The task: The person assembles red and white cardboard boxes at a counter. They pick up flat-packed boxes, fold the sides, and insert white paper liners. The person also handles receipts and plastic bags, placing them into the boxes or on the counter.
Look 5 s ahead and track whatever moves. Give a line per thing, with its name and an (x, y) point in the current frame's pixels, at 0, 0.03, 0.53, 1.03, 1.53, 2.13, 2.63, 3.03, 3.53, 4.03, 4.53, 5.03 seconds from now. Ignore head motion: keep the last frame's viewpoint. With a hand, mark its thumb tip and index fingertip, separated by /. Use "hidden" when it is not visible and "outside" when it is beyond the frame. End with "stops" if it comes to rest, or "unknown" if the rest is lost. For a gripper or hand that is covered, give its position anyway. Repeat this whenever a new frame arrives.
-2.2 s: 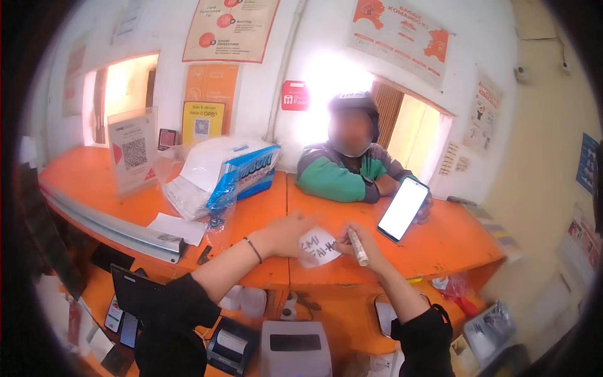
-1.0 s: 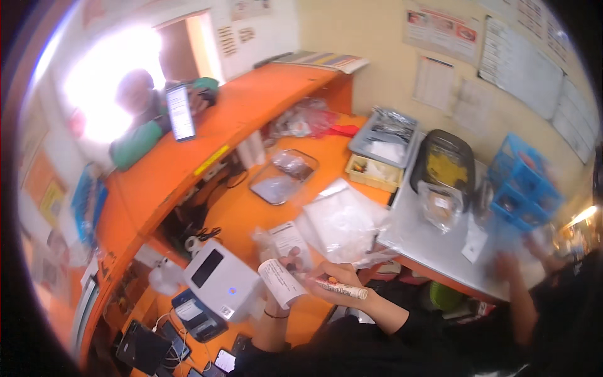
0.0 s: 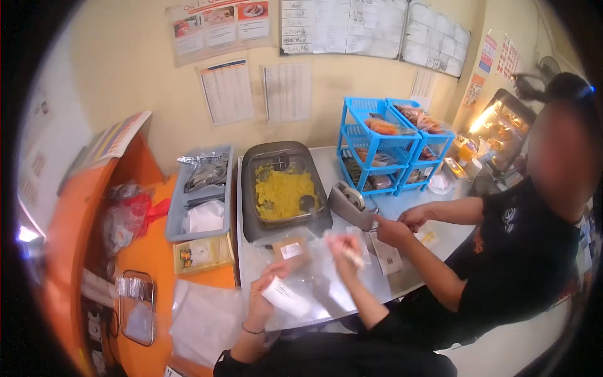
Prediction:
white paper slip with handwritten name: (285, 298) (277, 293) (280, 312) (322, 292) (316, 295) (304, 298) (308, 291) (366, 239) (374, 237) stops
white marker pen: (351, 254) (349, 236) (333, 179) (340, 178) stops
white food box with orange lettering: (427, 237) (427, 237) (427, 237) (427, 237) (427, 237) (427, 237) (427, 237) (427, 237) (427, 237) (427, 237) (296, 232) (290, 240)
left hand: (275, 280)/(288, 278) (269, 278)/(281, 276) (274, 302)/(274, 301) (312, 291)/(312, 286) (302, 293)/(306, 290) (292, 298)/(292, 292) (260, 289)/(257, 281) (267, 274)/(253, 265) (262, 267)/(257, 270) (257, 252)/(258, 256) (262, 236)/(265, 238) (295, 252)/(295, 246)
right hand: (322, 251)/(326, 250) (329, 231)/(333, 231) (334, 194)/(346, 186) (329, 294)/(326, 290) (333, 298)/(329, 293) (313, 303)/(312, 298) (327, 286)/(327, 284) (377, 239)/(381, 241) (381, 234)/(384, 236) (375, 233)/(378, 233) (313, 242)/(319, 240) (324, 216)/(322, 218)

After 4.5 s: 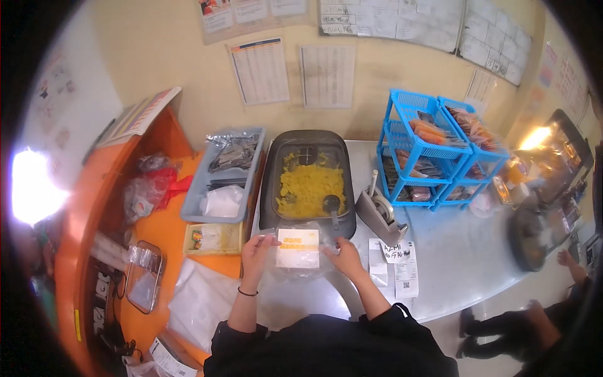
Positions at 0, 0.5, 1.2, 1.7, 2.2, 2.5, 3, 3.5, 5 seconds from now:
clear plastic bag with brown food container: (298, 258) (281, 263) (242, 290) (212, 299) (254, 307) (290, 300) (303, 290) (286, 306) hidden
white food box with orange lettering: (298, 249) (301, 249) (284, 266) (278, 279) (302, 300) (313, 302) (320, 288) (309, 298) hidden
left hand: (268, 238)/(273, 239) (304, 258)/(306, 251) (262, 257)/(269, 248) (267, 266)/(260, 249) (314, 290)/(309, 272) (316, 296)/(316, 280) (321, 294)/(323, 279) (313, 303)/(314, 290) (315, 296)/(308, 281)
right hand: (328, 249)/(336, 247) (340, 230)/(338, 231) (334, 226)/(343, 202) (287, 259)/(290, 224) (289, 297)/(282, 261) (317, 301)/(315, 283) (274, 340)/(262, 333) (325, 298)/(321, 294) (241, 235)/(244, 230)

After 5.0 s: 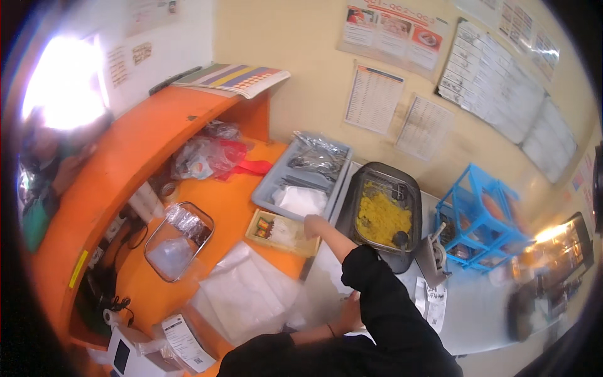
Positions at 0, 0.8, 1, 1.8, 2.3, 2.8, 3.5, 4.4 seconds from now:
left hand: (375, 313)/(374, 298) (360, 314)/(368, 308) (357, 315)/(367, 313) (362, 306)/(355, 304) (365, 307)/(359, 305) (364, 306)/(359, 307) (363, 315)/(366, 306) (371, 353)/(376, 347)
right hand: (309, 238)/(314, 234) (389, 319)/(385, 313) (384, 325)/(383, 318) (370, 319)/(367, 311) (370, 321)/(368, 313) (370, 321)/(368, 314) (376, 308)/(377, 305) (431, 320)/(445, 309)

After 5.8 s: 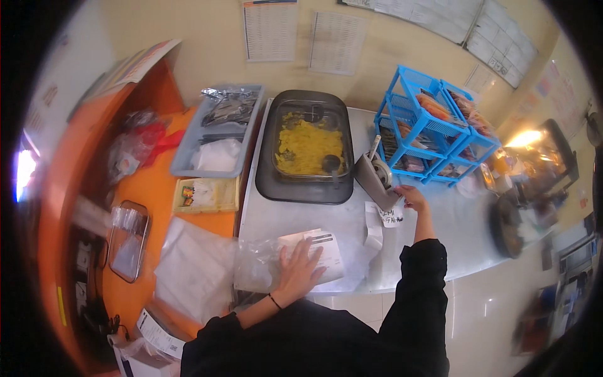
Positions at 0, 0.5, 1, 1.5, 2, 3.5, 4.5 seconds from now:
clear plastic bag with brown food container: (297, 261) (298, 260) (297, 258) (300, 259) (302, 257) (304, 240) (303, 239)
white food box with orange lettering: (303, 255) (303, 255) (304, 251) (309, 251) (313, 247) (302, 234) (301, 231)
printed receipt with QR code: (322, 256) (325, 256) (326, 253) (325, 254) (326, 254) (323, 231) (322, 232)
left hand: (323, 270)/(320, 250) (320, 268)/(318, 249) (319, 264)/(318, 245) (322, 264)/(320, 245) (324, 260)/(322, 242) (316, 256)/(314, 246) (311, 260)/(314, 244)
right hand: (398, 186)/(395, 190) (399, 185)/(398, 189) (401, 199)/(398, 200) (345, 225)/(339, 225) (316, 220)/(313, 212) (401, 199)/(398, 198) (316, 263)/(311, 264)

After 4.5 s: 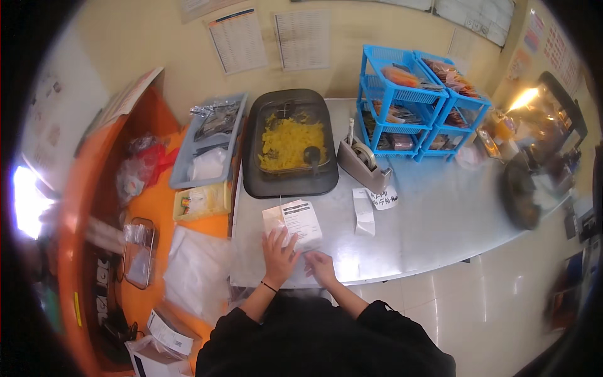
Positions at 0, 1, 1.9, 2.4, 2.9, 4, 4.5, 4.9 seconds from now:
white paper slip with handwritten name: (383, 198) (383, 198) (306, 254) (318, 255) (320, 253) (309, 244) stops
clear plastic bag with brown food container: (287, 232) (284, 226) (296, 216) (288, 220) (300, 216) (300, 213) stops
white food box with orange lettering: (286, 225) (284, 223) (294, 221) (294, 227) (299, 225) stops
left hand: (299, 253)/(297, 236) (300, 259)/(295, 245) (283, 227)/(293, 218) (286, 219)/(284, 205) (304, 263)/(317, 251) stops
right hand: (308, 256)/(305, 257) (396, 206)/(406, 204) (321, 261)/(332, 259) (326, 264)/(338, 262) (326, 251)/(336, 249) (398, 176)/(397, 178) (398, 189)/(398, 189) (348, 232)/(350, 234)

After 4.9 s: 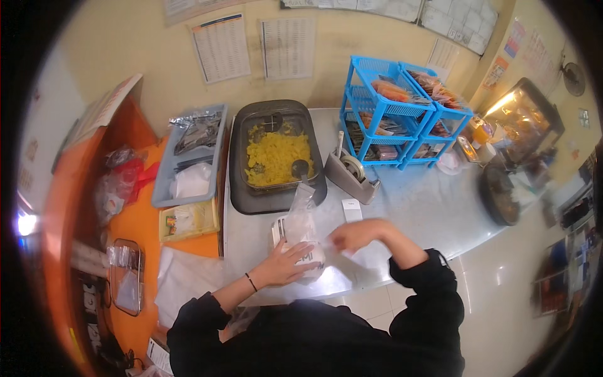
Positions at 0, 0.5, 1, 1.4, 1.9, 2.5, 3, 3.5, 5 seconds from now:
white paper slip with handwritten name: (307, 257) (311, 257) (311, 261) (309, 256) (303, 259) (306, 261) (304, 263) (323, 235) (325, 222)
left hand: (302, 275)/(319, 265) (303, 275)/(318, 265) (306, 279)/(317, 261) (306, 286)/(316, 267) (301, 290)/(310, 267) (301, 290)/(318, 266) (281, 273)/(292, 261) (315, 262)/(316, 258) (317, 250)/(317, 235)
right hand: (347, 244)/(347, 246) (324, 254)/(337, 255) (320, 255)/(329, 260) (324, 253)/(325, 259) (317, 258)/(316, 259) (326, 275)/(323, 271) (357, 247)/(359, 243) (374, 177)/(372, 181) (327, 241)/(327, 249)

